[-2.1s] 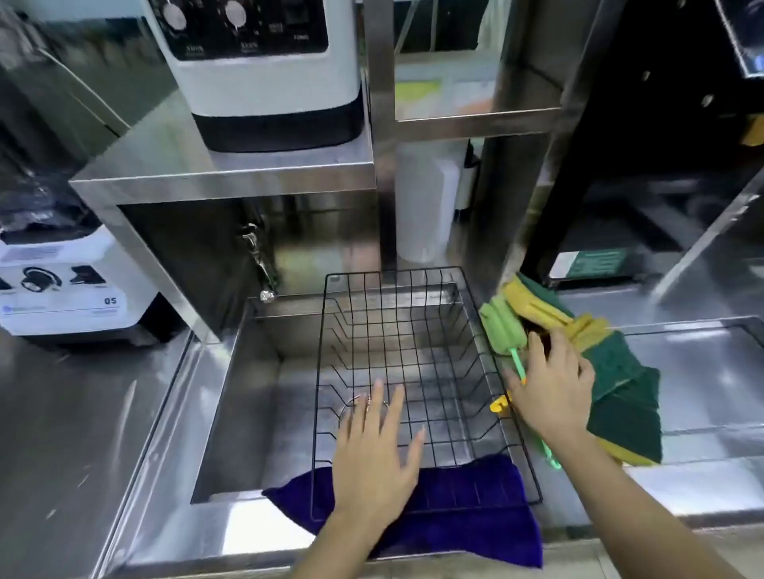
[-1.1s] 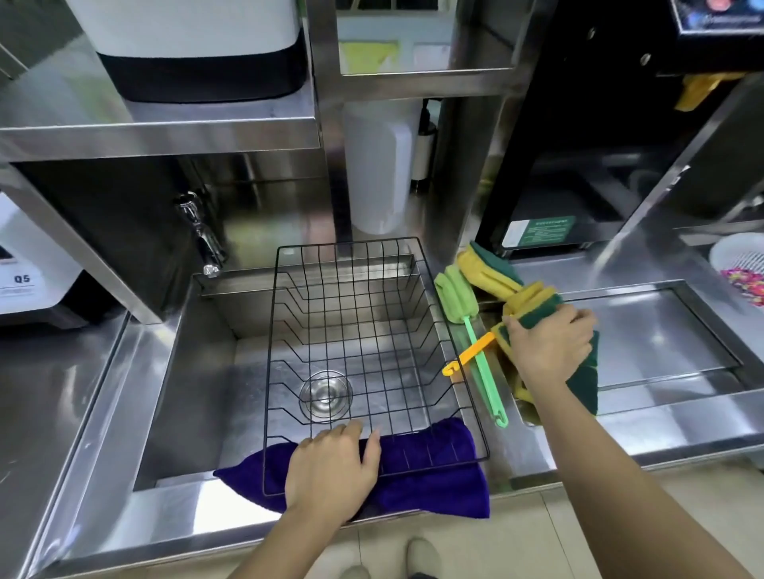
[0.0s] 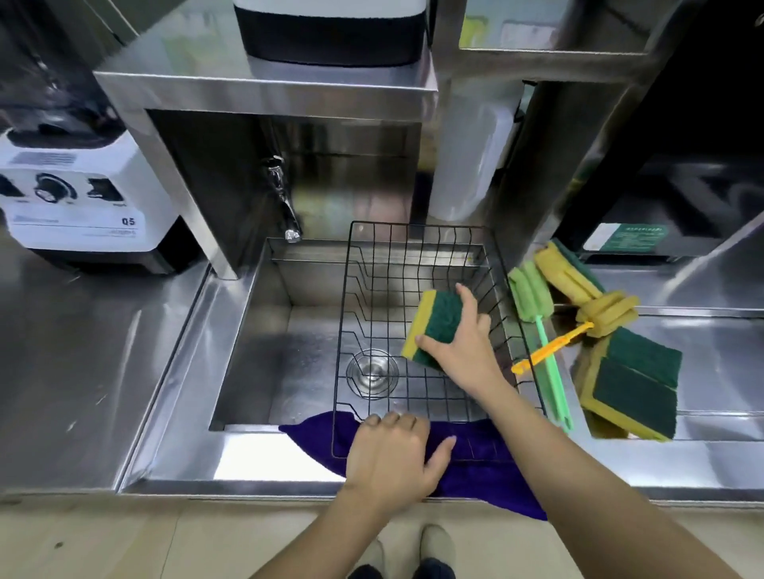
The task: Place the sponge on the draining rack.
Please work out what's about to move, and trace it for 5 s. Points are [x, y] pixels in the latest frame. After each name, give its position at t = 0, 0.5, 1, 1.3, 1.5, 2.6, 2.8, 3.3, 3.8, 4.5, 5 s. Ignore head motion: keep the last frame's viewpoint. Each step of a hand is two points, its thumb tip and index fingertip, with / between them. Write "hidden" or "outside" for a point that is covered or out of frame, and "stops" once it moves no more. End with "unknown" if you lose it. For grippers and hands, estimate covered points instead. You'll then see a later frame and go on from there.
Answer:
green and yellow sponge: [434, 326] [386, 373] [382, 384] stops
dark green and yellow sponge: [629, 399] [629, 399] [629, 399] [629, 399] [629, 399] [627, 394] [683, 378] [538, 317] [446, 374] [434, 383] [433, 380]
left hand: [446, 434]/[414, 446] [445, 433]/[414, 444] [445, 430]/[419, 439] [477, 442]/[440, 447] [510, 449]/[468, 453] [538, 445]/[498, 430] [536, 444]/[498, 428] [506, 444]/[474, 423] [495, 439]/[463, 423] [482, 431]/[456, 444] [482, 430]/[460, 440]
right hand: [416, 337]/[455, 282] [386, 381]/[385, 346] [387, 383]/[382, 348] [402, 356]/[404, 322] [469, 317]/[466, 304] [638, 382]/[672, 394] [708, 356]/[730, 361] [539, 294]/[560, 291] [434, 350]/[450, 345] [419, 360]/[436, 351] [424, 353]/[438, 345]

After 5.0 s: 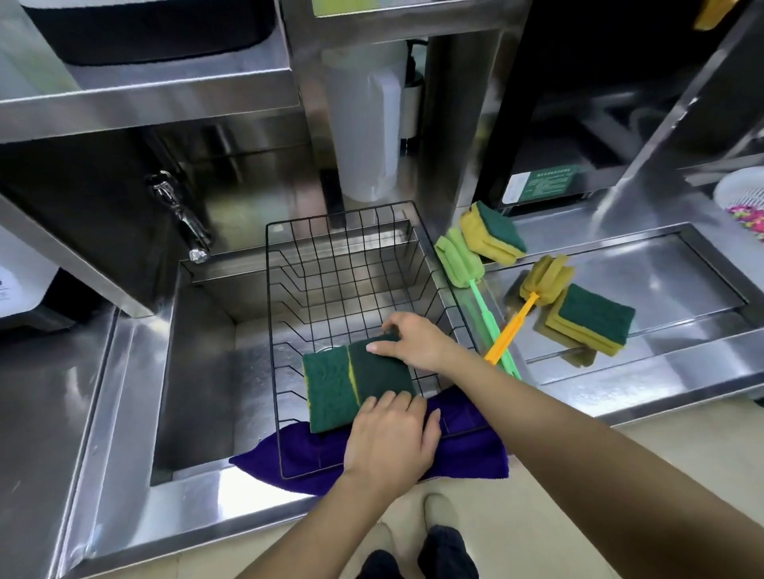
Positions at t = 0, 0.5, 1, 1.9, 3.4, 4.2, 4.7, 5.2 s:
green and yellow sponge: [591, 319] [591, 319] [585, 323] [429, 233] [319, 318] stops
green and yellow sponge: [492, 233] [492, 233] [492, 233] [492, 233] [492, 233] [486, 229] [474, 209] [378, 195]
left hand: [432, 409]/[416, 422] [499, 416]/[463, 420] [519, 411]/[480, 402] [477, 422]/[436, 415] [434, 415]/[405, 424] [498, 411]/[458, 418] [498, 408]/[457, 417] [473, 403]/[441, 417]
right hand: [367, 344]/[381, 331] [539, 274]/[538, 267] [573, 339]/[593, 291] [404, 234]/[461, 188] [317, 312]/[323, 274] [504, 257]/[504, 189] [470, 237]/[489, 185] [351, 211]/[389, 159]

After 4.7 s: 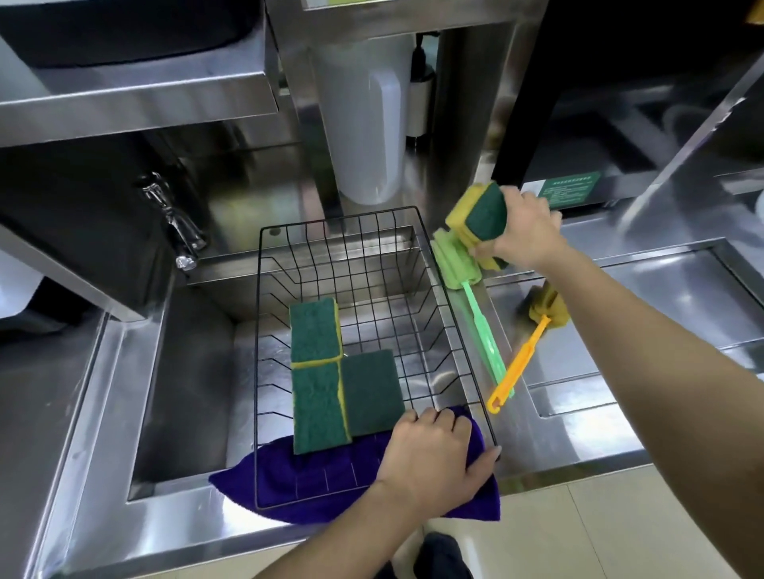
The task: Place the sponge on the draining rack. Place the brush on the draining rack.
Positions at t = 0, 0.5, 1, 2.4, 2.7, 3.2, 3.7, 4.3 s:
green and yellow sponge: [480, 220] [372, 207] [367, 311] [364, 322] stops
green sponge brush: [473, 303] [473, 303] [473, 303] [473, 303] [476, 302] [425, 280] [407, 328] [404, 332]
left hand: [492, 444]/[449, 448] [464, 438]/[431, 448] [442, 437]/[417, 445] [479, 441]/[444, 442] [480, 441]/[443, 442] [464, 437]/[435, 446] stops
right hand: [474, 251]/[498, 194] [340, 224]/[386, 166] [331, 317]/[368, 278] [479, 295]/[496, 288] [483, 335]/[493, 335] [425, 321]/[427, 319] [414, 369]/[411, 371] [413, 334]/[418, 332]

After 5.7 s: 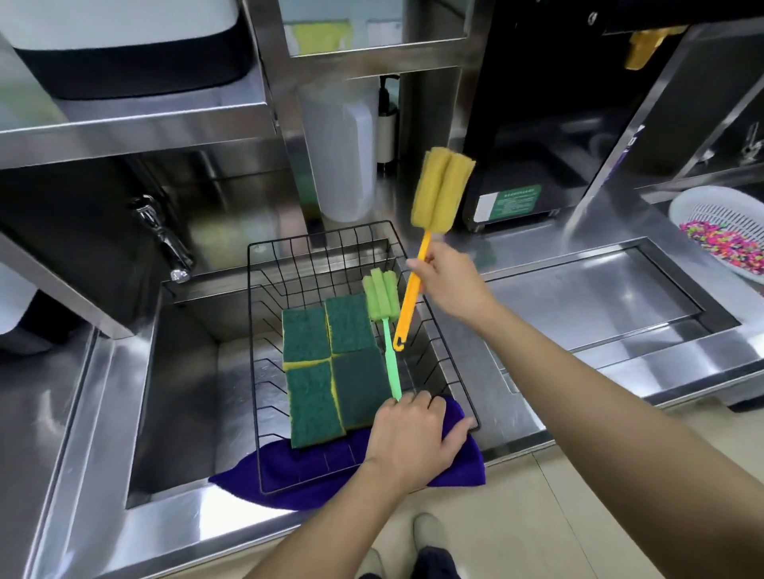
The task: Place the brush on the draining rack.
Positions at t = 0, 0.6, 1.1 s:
yellow sponge brush with orange handle: [425, 245] [395, 320] [397, 319]
right hand: [409, 256]/[423, 271] [406, 335]/[405, 331] [404, 335]/[402, 340]

